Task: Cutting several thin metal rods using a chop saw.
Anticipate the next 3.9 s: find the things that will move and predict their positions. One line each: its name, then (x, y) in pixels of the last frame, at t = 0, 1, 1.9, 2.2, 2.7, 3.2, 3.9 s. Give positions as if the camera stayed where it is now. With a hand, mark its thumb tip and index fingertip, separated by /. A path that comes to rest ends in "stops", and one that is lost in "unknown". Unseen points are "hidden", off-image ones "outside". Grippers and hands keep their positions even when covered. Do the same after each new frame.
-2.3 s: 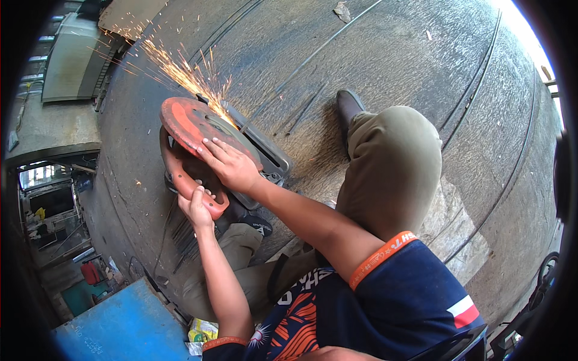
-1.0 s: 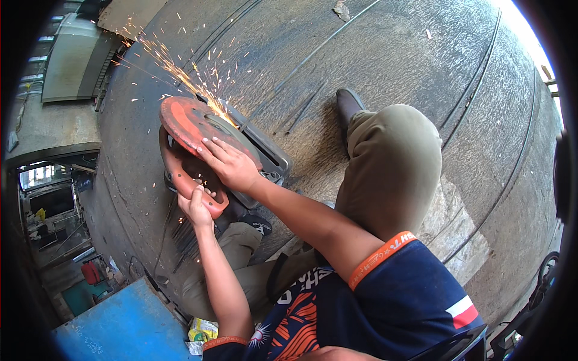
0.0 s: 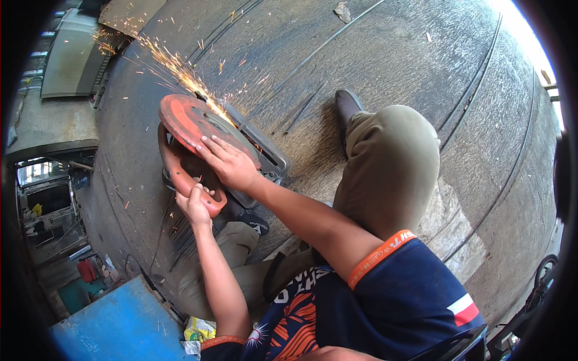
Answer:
left hand: (199, 185)/(189, 172) (200, 186)/(190, 173) (202, 186)/(192, 173) (202, 185)/(192, 173) (203, 186)/(193, 173) (212, 190)/(198, 176) (185, 177)/(178, 164)

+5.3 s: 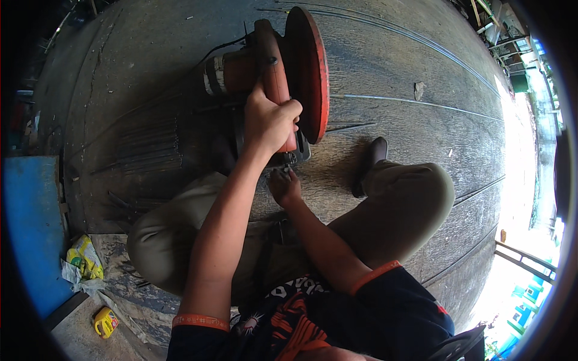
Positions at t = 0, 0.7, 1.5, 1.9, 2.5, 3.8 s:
orange chop saw: (278, 83) (280, 83) (289, 77) (280, 75) (280, 74) (285, 72)
metal vise screw handle: (287, 166) (282, 180) (276, 178) (286, 178) (291, 179) (286, 175)
left hand: (296, 104)/(286, 87) (288, 119)/(290, 75) (282, 143)/(293, 97) (282, 143)/(295, 95) (283, 129)/(295, 84) (285, 120)/(295, 69)
right hand: (281, 174)/(282, 172) (283, 181)/(282, 176) (292, 176)/(293, 169) (284, 180)/(292, 166) (260, 210)/(260, 189) (282, 180)/(291, 169)

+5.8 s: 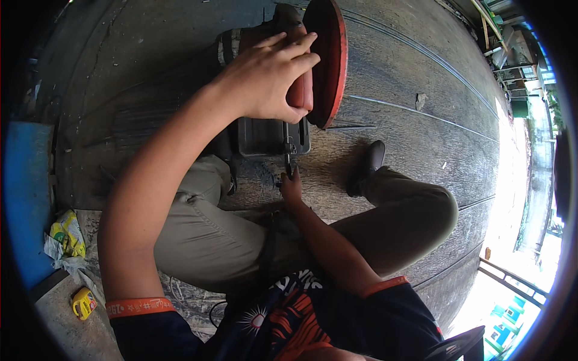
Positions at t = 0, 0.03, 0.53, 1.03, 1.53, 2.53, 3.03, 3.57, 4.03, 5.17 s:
short steel rod: hidden hidden hidden hidden (246, 91) (246, 91) (225, 101) (199, 100) (161, 122) (325, 17)
left hand: (295, 103)/(315, 56) (295, 103)/(316, 56) (291, 105)/(312, 58) (288, 61)/(293, 26) (150, 70)/(149, 71) (192, 134)/(191, 137) (211, 122)/(212, 121) (200, 107)/(204, 105) (149, 116)/(155, 121) (333, 31)/(331, 34)
right hand: (277, 173)/(287, 169) (278, 172)/(288, 167) (278, 172)/(278, 170) (261, 180)/(261, 176) (225, 104)/(227, 104) (226, 98)/(226, 94) (197, 111)/(194, 106) (183, 106)/(187, 105) (191, 170)/(187, 167) (374, 155)/(380, 135)

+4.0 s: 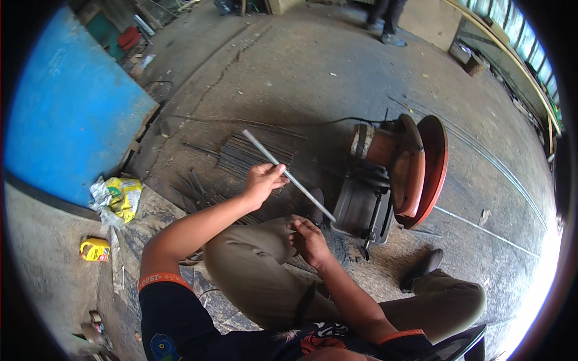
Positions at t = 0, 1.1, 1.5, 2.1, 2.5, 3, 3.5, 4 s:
short steel rod: (289, 175) (450, 175) (467, 191) (466, 219) (469, 223) (458, 221) (446, 210) (461, 195)
left hand: (281, 166)/(284, 171) (451, 185)/(448, 182) (452, 152)/(454, 156) (437, 160)/(443, 180) (459, 199)/(460, 199) (478, 237)/(475, 235) (452, 215)/(454, 208) (459, 212)/(463, 202)
right hand: (296, 223)/(291, 219) (444, 256)/(451, 245) (468, 259)/(469, 248) (477, 241)/(480, 224) (477, 239)/(470, 236) (477, 241)/(472, 236) (468, 231)/(458, 231) (455, 237)/(451, 229)

